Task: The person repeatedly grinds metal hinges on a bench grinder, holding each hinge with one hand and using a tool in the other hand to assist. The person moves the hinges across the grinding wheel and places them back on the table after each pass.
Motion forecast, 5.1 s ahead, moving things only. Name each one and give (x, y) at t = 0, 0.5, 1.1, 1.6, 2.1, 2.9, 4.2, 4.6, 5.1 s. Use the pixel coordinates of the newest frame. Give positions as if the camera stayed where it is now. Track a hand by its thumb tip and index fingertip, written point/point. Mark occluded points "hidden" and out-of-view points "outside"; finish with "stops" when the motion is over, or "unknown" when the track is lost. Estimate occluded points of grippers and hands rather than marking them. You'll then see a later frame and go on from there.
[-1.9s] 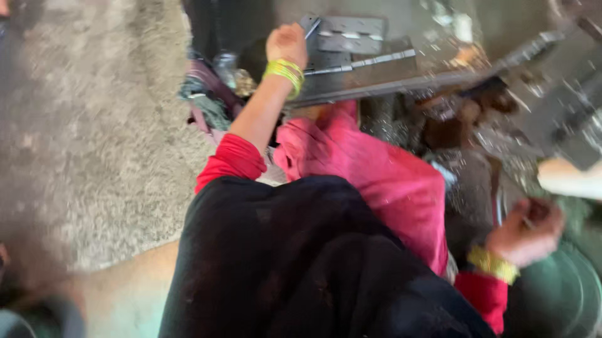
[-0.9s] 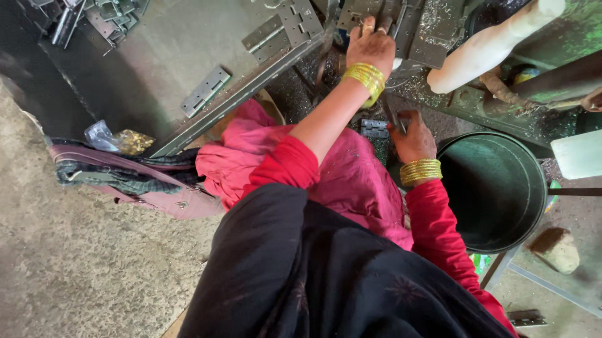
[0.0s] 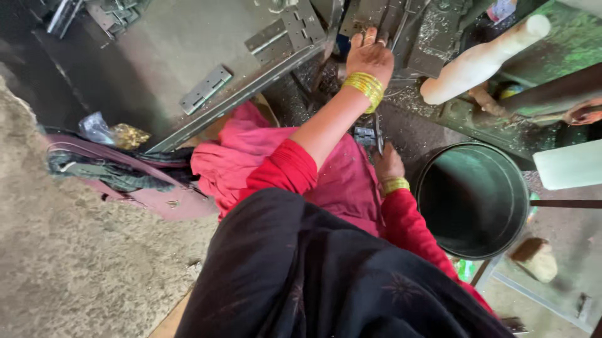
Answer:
bent metal lever handle: (378, 133) (377, 135) (385, 128) (388, 125) (397, 119) (383, 133) (386, 137) (378, 135) (385, 131)
steel hinge: (397, 30) (399, 24) (399, 7) (400, 12) (420, 18) (397, 28) hidden (401, 5) hidden
steel hinge: (303, 25) (303, 25) (303, 25) (303, 25) (303, 25) (303, 25) (303, 25) (303, 25) (310, 4)
left hand: (382, 62)/(381, 61) (391, 52)/(387, 51) (392, 39)/(390, 32) (388, 47)/(391, 26) (406, 54)/(414, 40) (385, 73)/(384, 58) unknown
right hand: (369, 147)/(380, 148) (375, 147)/(382, 148) (375, 148)/(387, 148) (388, 140)/(407, 132) (398, 128)/(413, 119) (379, 150)/(388, 149) (377, 148)/(387, 149) (366, 149)/(375, 148) (381, 149)/(392, 149)

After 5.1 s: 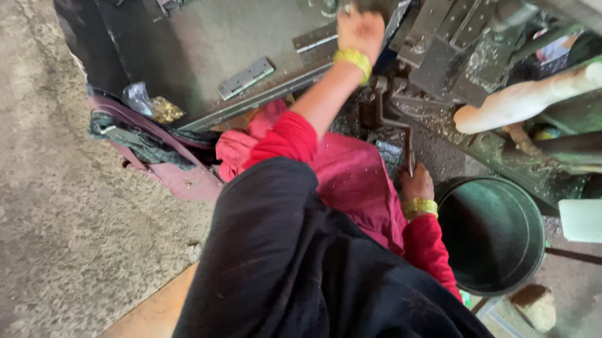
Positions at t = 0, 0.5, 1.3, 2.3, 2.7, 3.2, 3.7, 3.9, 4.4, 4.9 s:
bent metal lever handle: (409, 150) (406, 146) (399, 155) (410, 152) (403, 159) (423, 147) (416, 147) (403, 156) stops
steel hinge: (362, 13) (399, 64) (438, 57) (452, 40) (455, 43) (499, 47) (438, 62) (448, 56) (440, 56) (449, 44)
left hand: (354, 38)/(350, 23) (394, 80)/(391, 60) (414, 84)/(409, 84) (437, 63)/(435, 56) (443, 53)/(441, 46) (454, 72)/(470, 57) (425, 93)/(420, 92) (430, 85)/(426, 85) (419, 90)/(418, 86) (437, 63)/(433, 68)
right hand: (401, 168)/(413, 169) (397, 165)/(410, 169) (393, 170)/(402, 171) (402, 172)/(410, 173) (394, 173)/(403, 173) (439, 144)/(459, 138) (408, 158)/(424, 150) (396, 167)/(408, 168) (394, 169)/(401, 168) (399, 169)/(407, 169)

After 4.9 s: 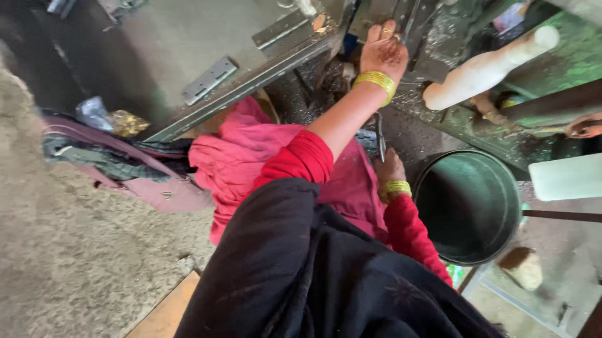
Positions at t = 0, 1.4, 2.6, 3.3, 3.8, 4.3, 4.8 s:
bent metal lever handle: (381, 137) (386, 133) (394, 118) (387, 117) (391, 132) (381, 138) (389, 130)
steel hinge: (281, 33) (281, 33) (285, 21) (306, 12) (396, 57) (401, 36) (409, 18)
right hand: (377, 152)/(386, 152) (378, 150)/(389, 151) (409, 126)/(419, 118) (392, 133)/(407, 123) (383, 138)/(398, 126) (380, 155)/(389, 148) (382, 153)/(393, 150)

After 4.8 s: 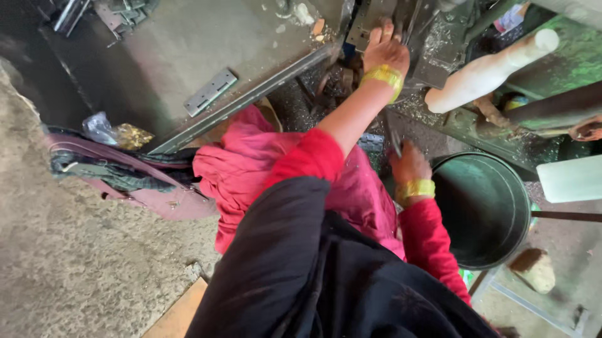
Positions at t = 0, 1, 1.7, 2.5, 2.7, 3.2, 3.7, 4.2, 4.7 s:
bent metal lever handle: (392, 134) (394, 125) (393, 128) (382, 142) (392, 136) (396, 138) (392, 135) (431, 103) (431, 103)
steel hinge: (409, 23) (405, 45) (396, 57) (408, 29) (410, 21) (413, 15) (345, 25) hidden hidden
steel hinge: (210, 92) (210, 92) (210, 92) (210, 92) (210, 92) (210, 92) (210, 92) (226, 69) (331, 108)
left hand: (396, 61)/(394, 53) (388, 69)/(389, 53) (391, 82)/(390, 71) (395, 59)/(390, 59) (395, 52)/(392, 51) (400, 39)/(398, 25) (342, 45)/(348, 27) (236, 65)/(234, 58) (329, 95)/(328, 82)
right hand: (386, 158)/(397, 154) (403, 136)/(426, 123) (387, 143)/(402, 130) (382, 159)/(391, 155) (390, 161)/(398, 158) (387, 159)/(399, 157) (393, 153)/(409, 149) (321, 116)/(324, 104) (344, 118)/(341, 105)

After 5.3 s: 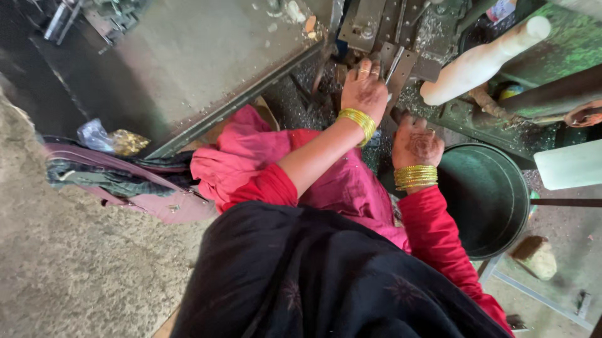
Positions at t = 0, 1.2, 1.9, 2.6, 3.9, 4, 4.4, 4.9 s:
bent metal lever handle: (397, 115) (377, 136) (383, 136) (386, 135) (390, 119) (391, 121) (381, 135) (391, 130)
steel hinge: (394, 68) (394, 36) (397, 25) (397, 12) (388, 56) (393, 46) (395, 37) (395, 27)
left hand: (386, 70)/(388, 54) (385, 64)/(387, 49) (385, 56)/(382, 58) (396, 38)/(396, 24) (381, 82)/(379, 76) (383, 78)/(381, 73) (382, 77)/(384, 64) (387, 60)/(385, 60)
right hand: (404, 127)/(409, 123) (381, 159)/(388, 154) (387, 157)/(395, 152) (388, 160)/(396, 155) (402, 132)/(407, 128) (401, 138)/(407, 134) (389, 158)/(400, 148) (393, 157)/(405, 147)

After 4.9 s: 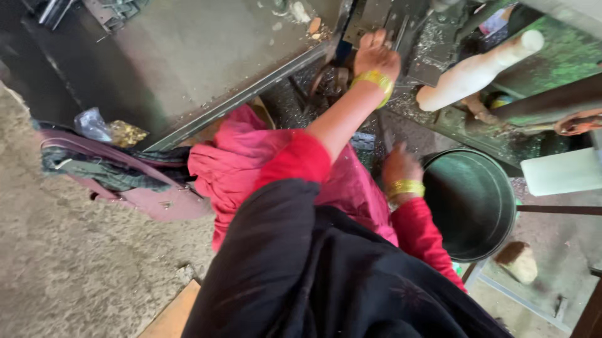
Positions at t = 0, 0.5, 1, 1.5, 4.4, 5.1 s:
bent metal lever handle: (388, 134) (383, 139) (377, 142) (380, 140) (403, 109) (384, 110)
steel hinge: (399, 34) (405, 23) (403, 29) (407, 21) hidden hidden
bunch of steel hinges: hidden hidden hidden hidden (150, 14) (208, 74)
left hand: (387, 66)/(385, 66) (393, 53)/(390, 53) (390, 51)/(387, 49) (394, 48)/(391, 42) outside (216, 66)/(209, 44)
right hand: (388, 161)/(399, 152) (383, 159)/(394, 153) (375, 162)/(388, 154) (379, 163)/(391, 155) (428, 100)/(440, 92) (392, 129)/(404, 127)

